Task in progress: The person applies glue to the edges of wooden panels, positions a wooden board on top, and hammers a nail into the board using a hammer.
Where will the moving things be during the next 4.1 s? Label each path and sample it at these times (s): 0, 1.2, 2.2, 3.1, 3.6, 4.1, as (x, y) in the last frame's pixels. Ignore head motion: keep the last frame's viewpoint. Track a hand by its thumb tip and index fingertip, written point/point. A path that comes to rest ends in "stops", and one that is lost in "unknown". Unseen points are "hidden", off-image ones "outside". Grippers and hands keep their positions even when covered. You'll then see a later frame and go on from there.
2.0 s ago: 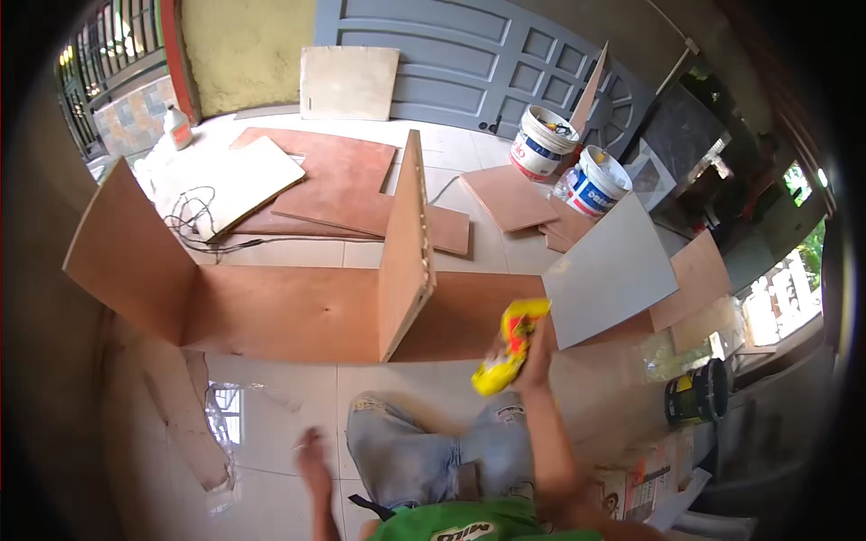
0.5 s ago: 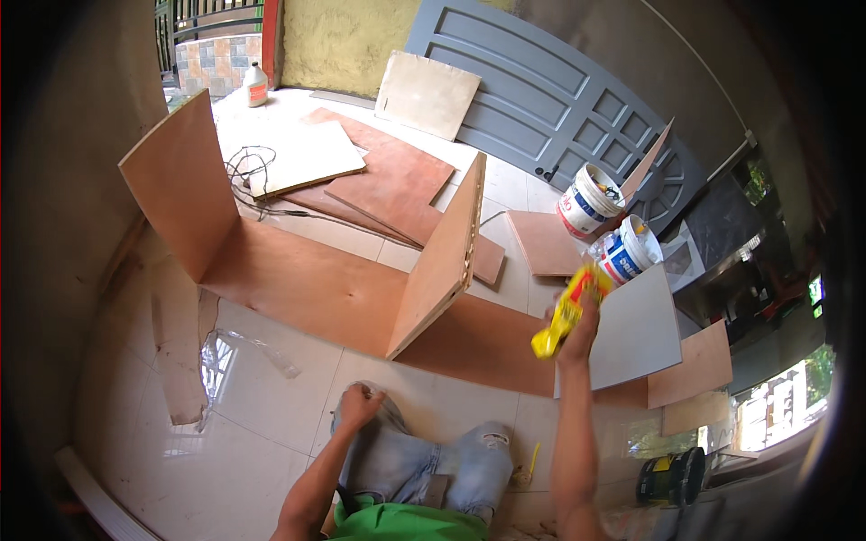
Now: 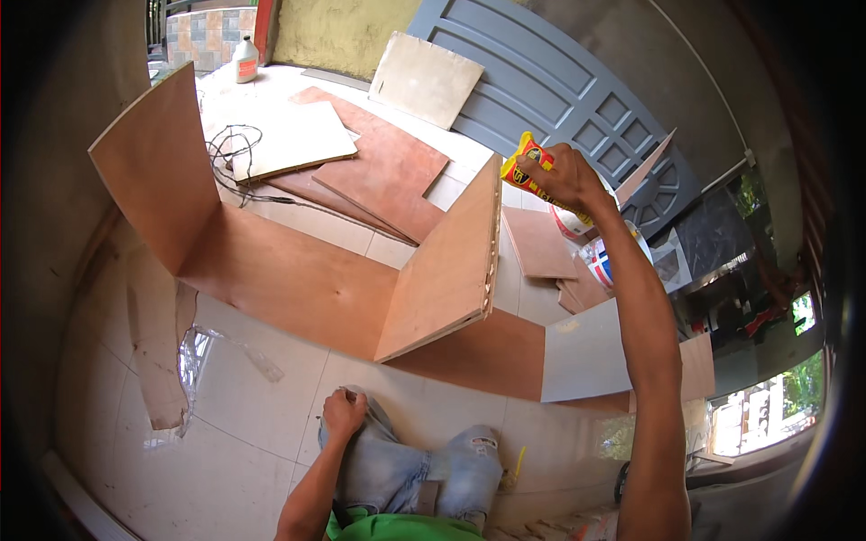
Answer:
yellow and red glue pouch: (541, 177) (531, 159) (636, 259) (687, 385) (686, 382) (685, 367)
right hand: (521, 161)/(543, 178) (516, 140)/(542, 157) (636, 238)/(633, 242) (691, 364)/(693, 381) (686, 361)/(690, 374) (684, 346)/(691, 357)

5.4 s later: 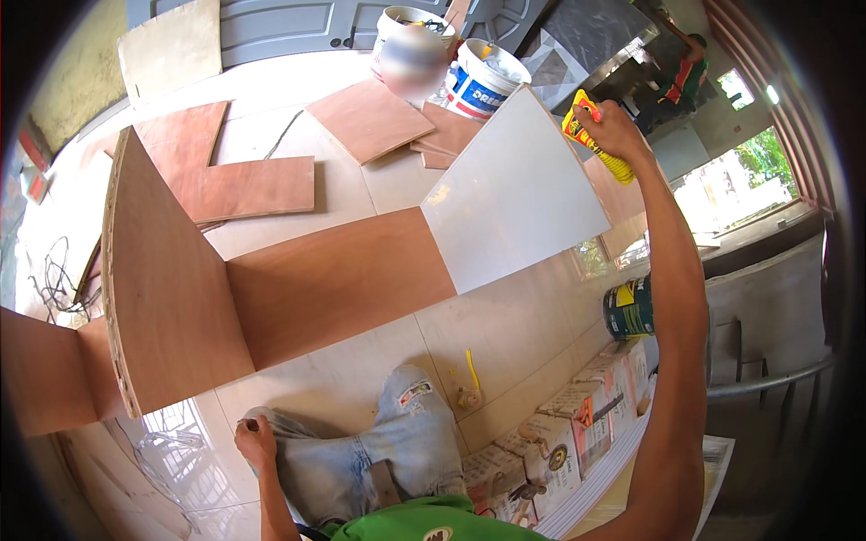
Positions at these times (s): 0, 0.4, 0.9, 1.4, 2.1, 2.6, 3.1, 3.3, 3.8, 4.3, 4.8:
yellow and red glue pouch: (595, 137) (586, 123) (574, 106) (563, 92) (579, 96) (604, 157) (586, 145) (583, 141) (589, 146) (593, 161) (647, 265)
left hand: (258, 417)/(258, 426) (258, 418)/(256, 428) (259, 419)/(257, 429) (258, 421)/(257, 431) (256, 419)/(253, 429) (253, 413)/(248, 420) (255, 412)/(248, 419) (254, 412)/(247, 419) (255, 412)/(248, 419) (254, 411)/(248, 417) (256, 408)/(247, 411)
right hand: (574, 109)/(594, 124) (564, 97)/(585, 115) (551, 80)/(574, 92) (543, 66)/(564, 73) (560, 71)/(579, 84) (589, 125)/(608, 143) (570, 122)/(587, 126) (567, 118)/(583, 121) (574, 121)/(590, 128) (580, 138)/(594, 141) (659, 247)/(644, 255)

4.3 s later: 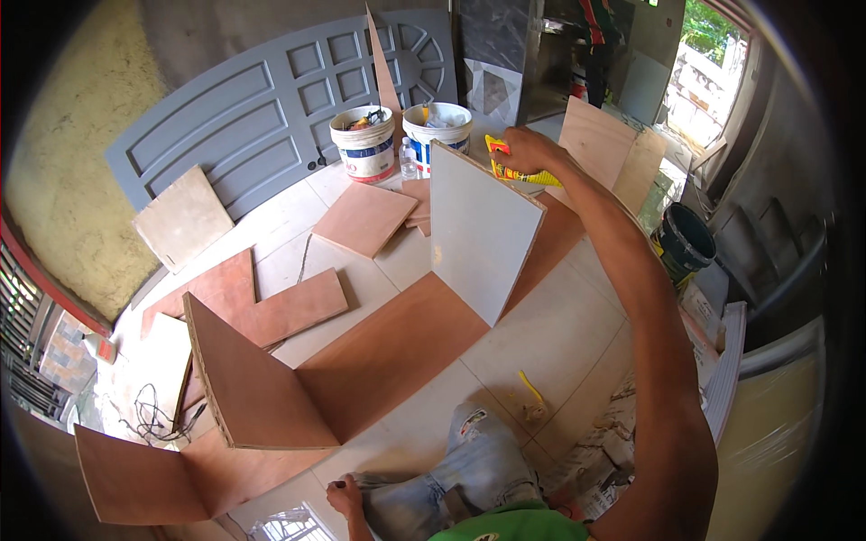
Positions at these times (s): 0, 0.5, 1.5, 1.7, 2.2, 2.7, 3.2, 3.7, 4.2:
yellow and red glue pouch: (517, 164) (587, 221) (514, 421) (539, 384) (613, 424) (723, 197) (721, 107) (667, 101) (647, 111)
left hand: (347, 477)/(344, 485) (349, 474)/(342, 479) (542, 467)/(505, 410) (545, 427)/(525, 394) (626, 460)/(590, 453) (728, 208)/(725, 195) (718, 109)/(717, 120) (670, 100)/(660, 111) (654, 110)/(648, 121)
right hand: (492, 155)/(511, 146) (582, 201)/(584, 214) (534, 412)/(516, 409) (557, 372)/(533, 381) (625, 416)/(590, 421) (741, 202)/(714, 208) (721, 96)/(713, 106) (665, 96)/(661, 104) (644, 108)/(643, 119)

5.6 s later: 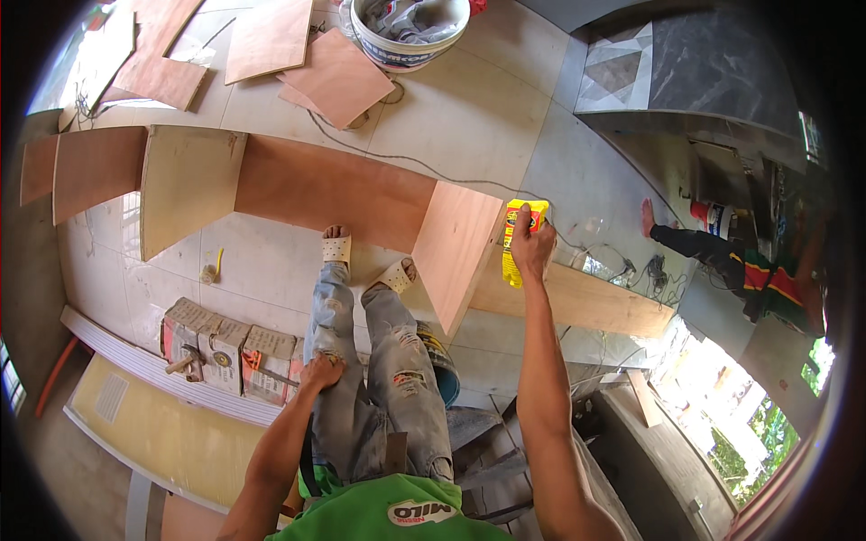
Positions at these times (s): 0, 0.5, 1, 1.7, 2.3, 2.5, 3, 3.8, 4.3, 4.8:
yellow and red glue pouch: (521, 241) (522, 241) (516, 249) (503, 274) (507, 266) (509, 261) (514, 252) (478, 326) (477, 319) (485, 306)
left hand: (345, 363)/(318, 356) (346, 362)/(320, 357) (344, 363)/(318, 357) (343, 363)/(318, 356) (471, 333)/(449, 300) (489, 326)/(467, 290) (500, 314)/(478, 281) (471, 368)/(454, 348) (473, 363)/(457, 345) (484, 352)/(467, 339)
right hand: (524, 206)/(522, 222) (524, 204)/(523, 224) (521, 214)/(517, 232) (510, 240)/(504, 255) (513, 232)/(509, 250) (515, 225)/(510, 243) (520, 218)/(518, 233) (484, 303)/(477, 315) (483, 297)/(479, 311) (489, 287)/(491, 294)

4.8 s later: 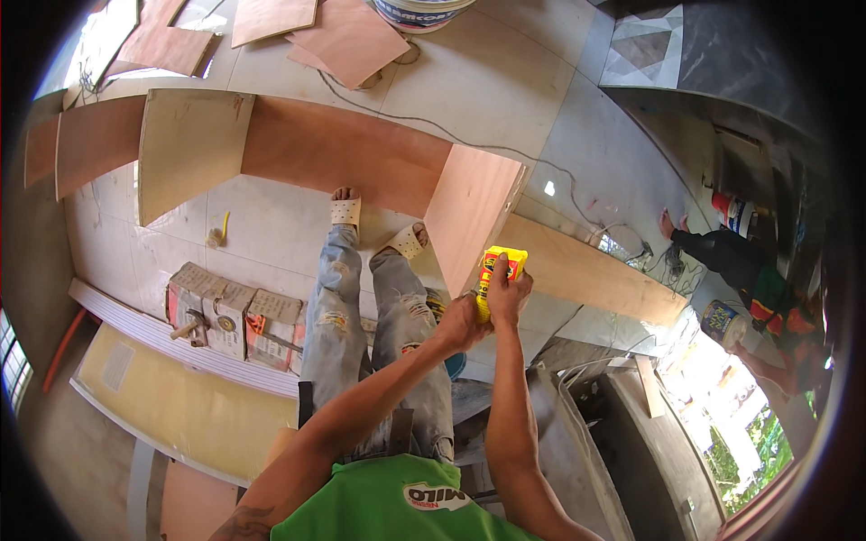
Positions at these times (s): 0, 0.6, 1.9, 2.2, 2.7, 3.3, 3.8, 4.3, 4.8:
yellow and red glue pouch: (497, 277) (509, 264) (512, 286) (474, 316) (481, 300) (485, 295) (477, 310) (468, 317) (464, 326)
left hand: (492, 326)/(475, 311) (501, 312)/(486, 303) (495, 327)/(480, 308) (472, 358)/(456, 341) (478, 342)/(469, 325) (480, 336)/(472, 322) (473, 349)/(465, 338) (469, 361)/(457, 345) (463, 367)/(453, 353)
right hand: (501, 257)/(504, 265) (513, 241)/(510, 252) (517, 266)/(514, 269) (479, 297)/(477, 309) (485, 282)/(484, 291) (489, 275)/(490, 283) (482, 292)/(481, 299) (473, 301)/(478, 305) (469, 312)/(471, 314)

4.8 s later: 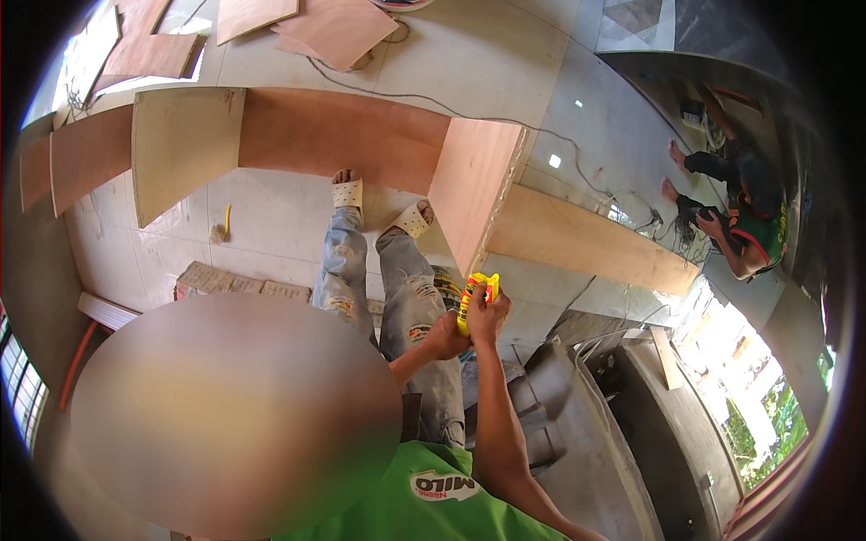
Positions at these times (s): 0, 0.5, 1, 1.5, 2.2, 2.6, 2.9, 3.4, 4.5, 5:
yellow and red glue pouch: (475, 300) (463, 298) (458, 352) (359, 409) (281, 371) (281, 365) (300, 372) (311, 373) hidden hidden
left hand: (476, 343)/(466, 329) (463, 345)/(464, 324) (428, 391)/(446, 367) (329, 413)/(346, 397) (242, 224)/(271, 186) (215, 159)/(232, 138) (234, 256)/(242, 233) (328, 170)/(325, 148) (543, 310)/(536, 297) (484, 278)/(471, 273)
right hand: (479, 285)/(482, 287) (476, 291)/(482, 293) (486, 376)/(481, 356) (362, 478)/(373, 464) (285, 378)/(287, 374) (280, 375)/(279, 371) (295, 383)/(293, 379) (280, 334)/(278, 339) (517, 370)/(507, 369) (535, 269)/(523, 270)

